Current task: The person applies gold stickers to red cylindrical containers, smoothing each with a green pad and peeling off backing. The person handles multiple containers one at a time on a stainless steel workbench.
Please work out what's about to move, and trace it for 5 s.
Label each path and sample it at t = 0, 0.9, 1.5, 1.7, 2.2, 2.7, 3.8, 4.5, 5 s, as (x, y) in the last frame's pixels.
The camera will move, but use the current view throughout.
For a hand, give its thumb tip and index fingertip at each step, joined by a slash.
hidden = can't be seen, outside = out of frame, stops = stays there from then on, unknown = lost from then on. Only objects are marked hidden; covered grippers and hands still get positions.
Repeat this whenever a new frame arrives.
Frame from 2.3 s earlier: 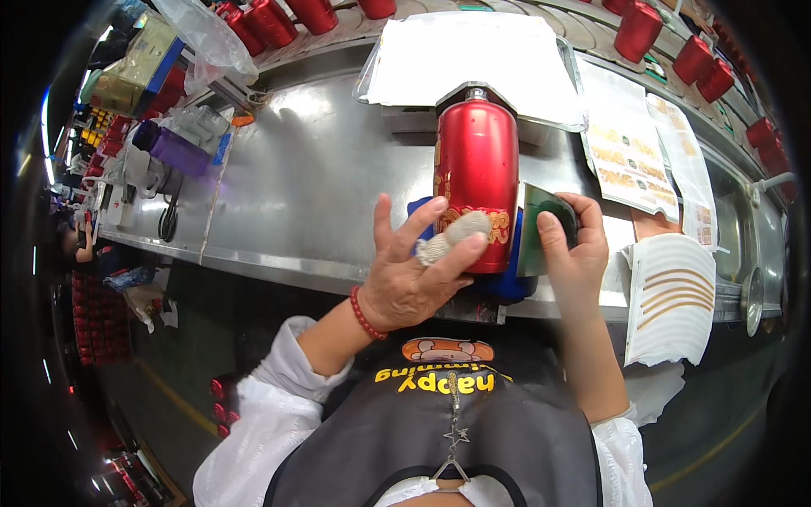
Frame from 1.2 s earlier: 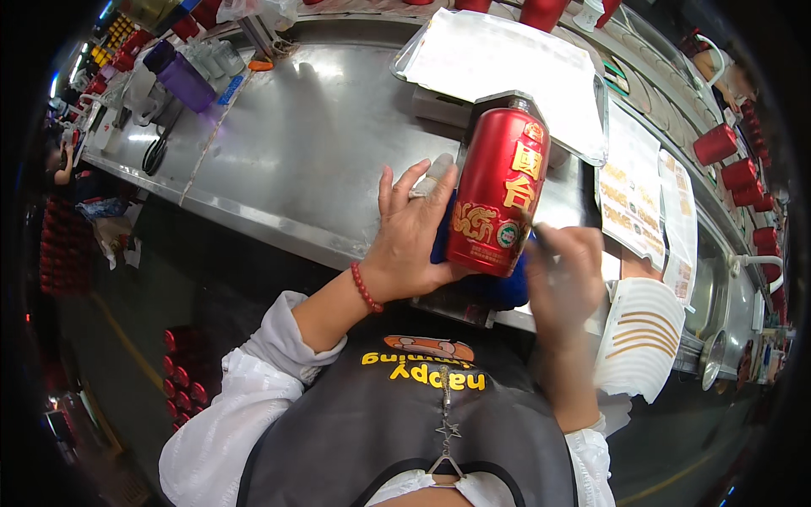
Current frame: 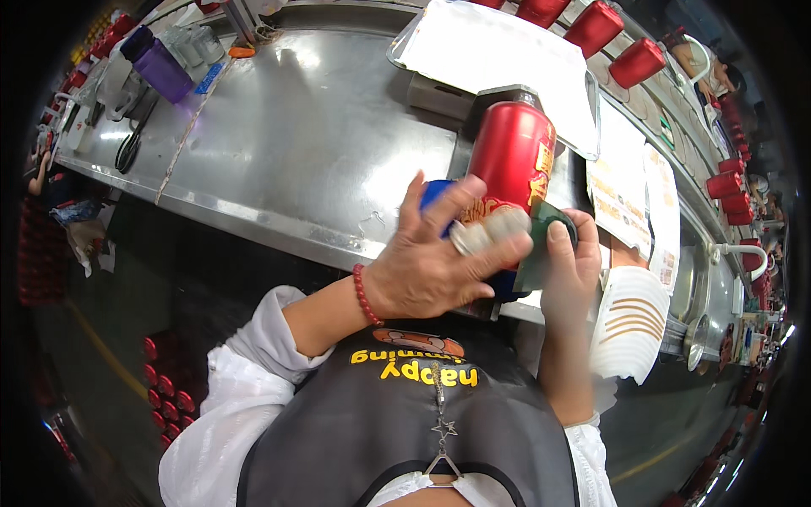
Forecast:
red bottle with gold lettering: (509, 177) (509, 174) (503, 186) (503, 186) (503, 186) (503, 186) (503, 186) (492, 182) (485, 179)
thin gold strip sticker: (632, 330) (632, 330) (624, 333) (623, 335) (622, 340) (585, 352) (478, 265) (483, 257) (487, 254)
left hand: (490, 283)/(516, 229) (489, 261)/(515, 268) (578, 353)/(597, 339) (571, 358)/(593, 346) (588, 351)/(573, 356) (570, 355)/(562, 355) (450, 254)/(443, 247) (466, 264)/(457, 192) (451, 226)/(447, 177)
right hand: (556, 222)/(554, 213) (619, 297)/(614, 276) (615, 348)/(617, 331) (613, 348)/(617, 331) (603, 362)/(606, 346) (588, 352)/(594, 339) (506, 270)/(521, 270) (511, 269)/(526, 270) (509, 264)/(526, 265)

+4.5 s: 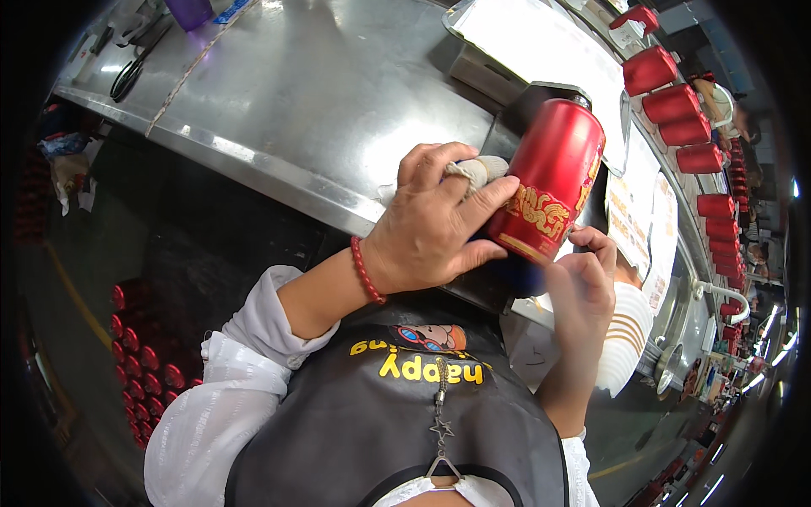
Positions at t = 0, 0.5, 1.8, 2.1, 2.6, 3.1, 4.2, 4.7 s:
thin gold strip sticker: (525, 250) (524, 246) (521, 241) (529, 253) (550, 264) (557, 269) stops
left hand: (502, 253)/(512, 179) (499, 212)/(496, 161) (485, 237)/(490, 187) (475, 263)/(499, 244) (490, 271)/(507, 275) (485, 265)/(504, 280) (485, 258)/(506, 269) (486, 260)/(501, 273)
right hand: (543, 266)/(556, 270) (542, 261)/(556, 265) (536, 254)/(552, 261) (541, 265)/(555, 271) (561, 281)/(570, 288) (561, 282)/(571, 289) (553, 275)/(559, 280) (550, 273)/(557, 278)

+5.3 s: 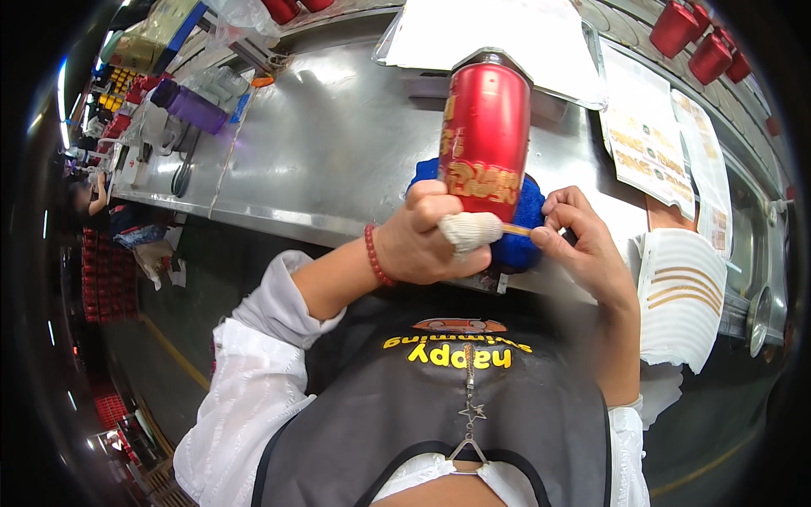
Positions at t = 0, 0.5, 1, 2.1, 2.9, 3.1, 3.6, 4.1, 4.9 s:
green smoothing pad: hidden hidden hidden hidden hidden hidden (554, 234) (521, 240) hidden
thin gold strip sticker: (512, 229) (503, 228) (495, 227) (490, 227) (485, 227) (484, 226) (489, 227) (495, 228) (460, 242)
left hand: (463, 247)/(476, 254) (457, 244)/(467, 250) (456, 241)/(468, 251) (479, 218)/(450, 140) (456, 242)/(485, 226) (436, 242)/(459, 225) (467, 239)/(499, 233) (453, 241)/(480, 238) (466, 236)/(432, 148)
right hand: (533, 237)/(552, 240) (527, 235)/(548, 239) (520, 231)/(538, 233) (518, 266)/(502, 226) (517, 270)/(504, 232) (517, 264)/(502, 230) (565, 229)/(576, 187) (536, 223)/(537, 197) (711, 158)/(718, 163)

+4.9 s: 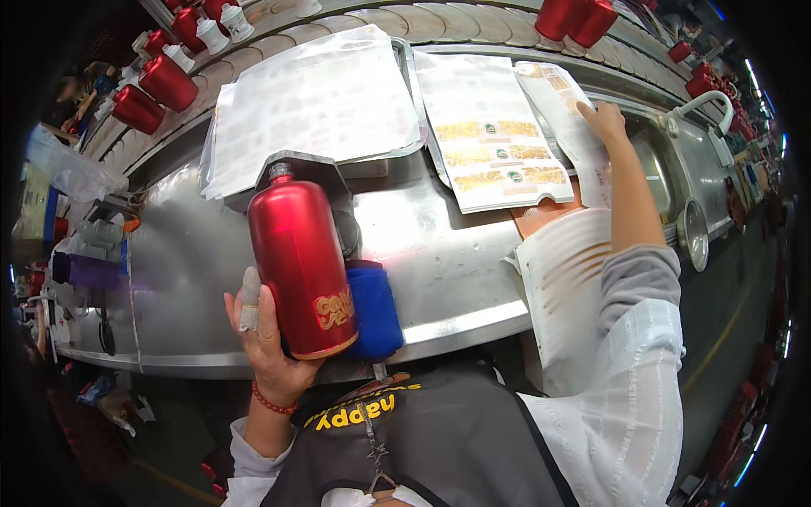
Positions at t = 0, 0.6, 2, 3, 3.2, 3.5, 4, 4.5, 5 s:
red bottle with gold lettering: (302, 264) (305, 267) (306, 264) (309, 262) stops
thin gold strip sticker: (326, 351) (332, 353) (332, 340) stops
square gold character sticker: hidden hidden (296, 267) (309, 238) (317, 234) stops
left hand: (334, 336)/(264, 283) (338, 336)/(264, 280) (294, 308)/(261, 234) (300, 250)/(274, 207) (300, 248)/(275, 207) (270, 240)/(279, 196) (289, 238)/(278, 196) (294, 245)/(274, 197) (287, 246)/(279, 200)
right hand: (583, 109)/(593, 109) (582, 82)/(583, 85) (285, 215)/(266, 198) (334, 272)/(309, 227) (361, 239)/(309, 199) (381, 222)/(314, 197) (370, 255)/(313, 228) (373, 250)/(321, 218) (351, 251)/(326, 205)

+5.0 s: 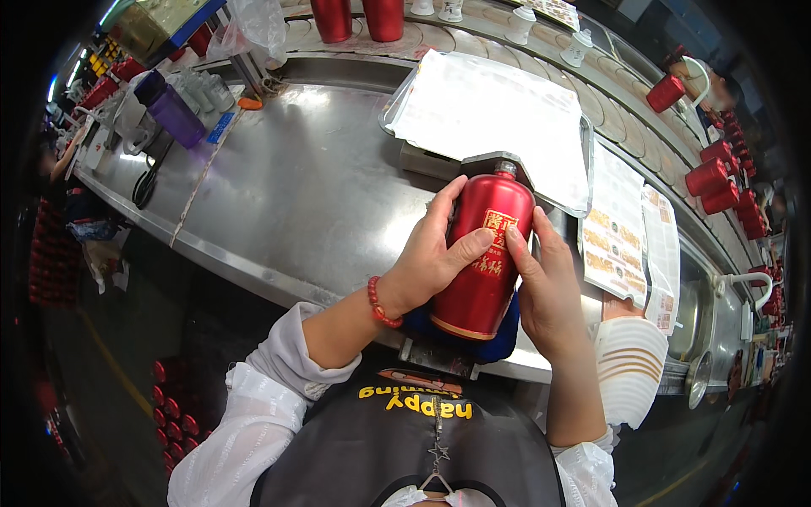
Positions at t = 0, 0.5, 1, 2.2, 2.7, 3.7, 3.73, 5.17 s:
red bottle with gold lettering: (483, 253) (483, 253) (485, 255) (483, 253) (483, 254) (481, 255) (481, 256) (311, 416)
green smoothing pad: hidden hidden hidden hidden (513, 237) (485, 265) (486, 288) hidden
thin gold strip sticker: (461, 332) (462, 332) (464, 332) (461, 330) (462, 330) (463, 329) (462, 330) (389, 474)
square gold character sticker: (498, 234) (499, 235) (499, 236) (499, 232) (496, 229) (497, 229) (497, 230) (342, 429)
left hand: (486, 233)/(466, 186) (481, 237)/(463, 183) (490, 248)/(464, 183) (482, 232)/(464, 183) (461, 336)/(446, 237) (456, 324)/(448, 254) (454, 322)/(444, 250) (228, 375)/(240, 342)
right hand: (512, 265)/(522, 220) (521, 276)/(511, 231) (521, 282)/(506, 240) (518, 277)/(514, 238) (520, 229)/(534, 212) (499, 259)/(502, 248) (486, 278)/(486, 267) (585, 100)/(583, 90)

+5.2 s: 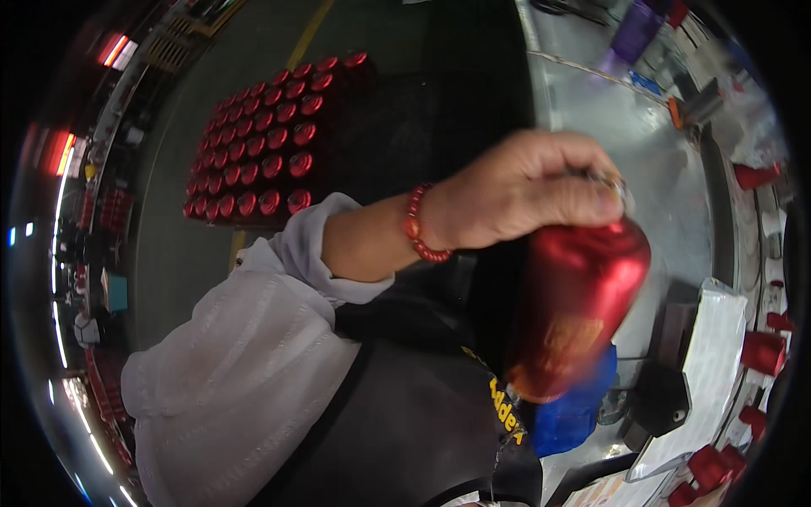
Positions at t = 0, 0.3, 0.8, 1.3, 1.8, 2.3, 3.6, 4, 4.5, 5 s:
red bottle with gold lettering: (577, 304) (368, 127) (365, 98) (368, 87) hidden hidden hidden hidden hidden hidden
thin gold strip sticker: (530, 393) (390, 163) hidden hidden hidden hidden hidden hidden hidden hidden
square gold character sticker: (572, 337) (385, 131) hidden hidden hidden hidden hidden hidden hidden hidden
plain red bottle: hidden hidden hidden hidden outside (607, 465) (624, 454) stops
white cover sheet: (703, 374) (703, 374) (703, 374) (703, 374) (703, 374) (703, 374) (717, 395) (719, 404) (702, 417) (712, 399)
left hand: (608, 215)/(620, 216) (355, 95)/(353, 91) (361, 88)/(350, 90) (377, 78)/(366, 75) (605, 481)/(638, 470) (648, 476)/(648, 458) (688, 356)/(681, 357) (690, 350)/(681, 351) (719, 351)/(723, 365) (721, 374)/(718, 367)
right hand: (719, 428)/(725, 424) (633, 394)/(641, 386) (621, 425)/(629, 421) outside unknown

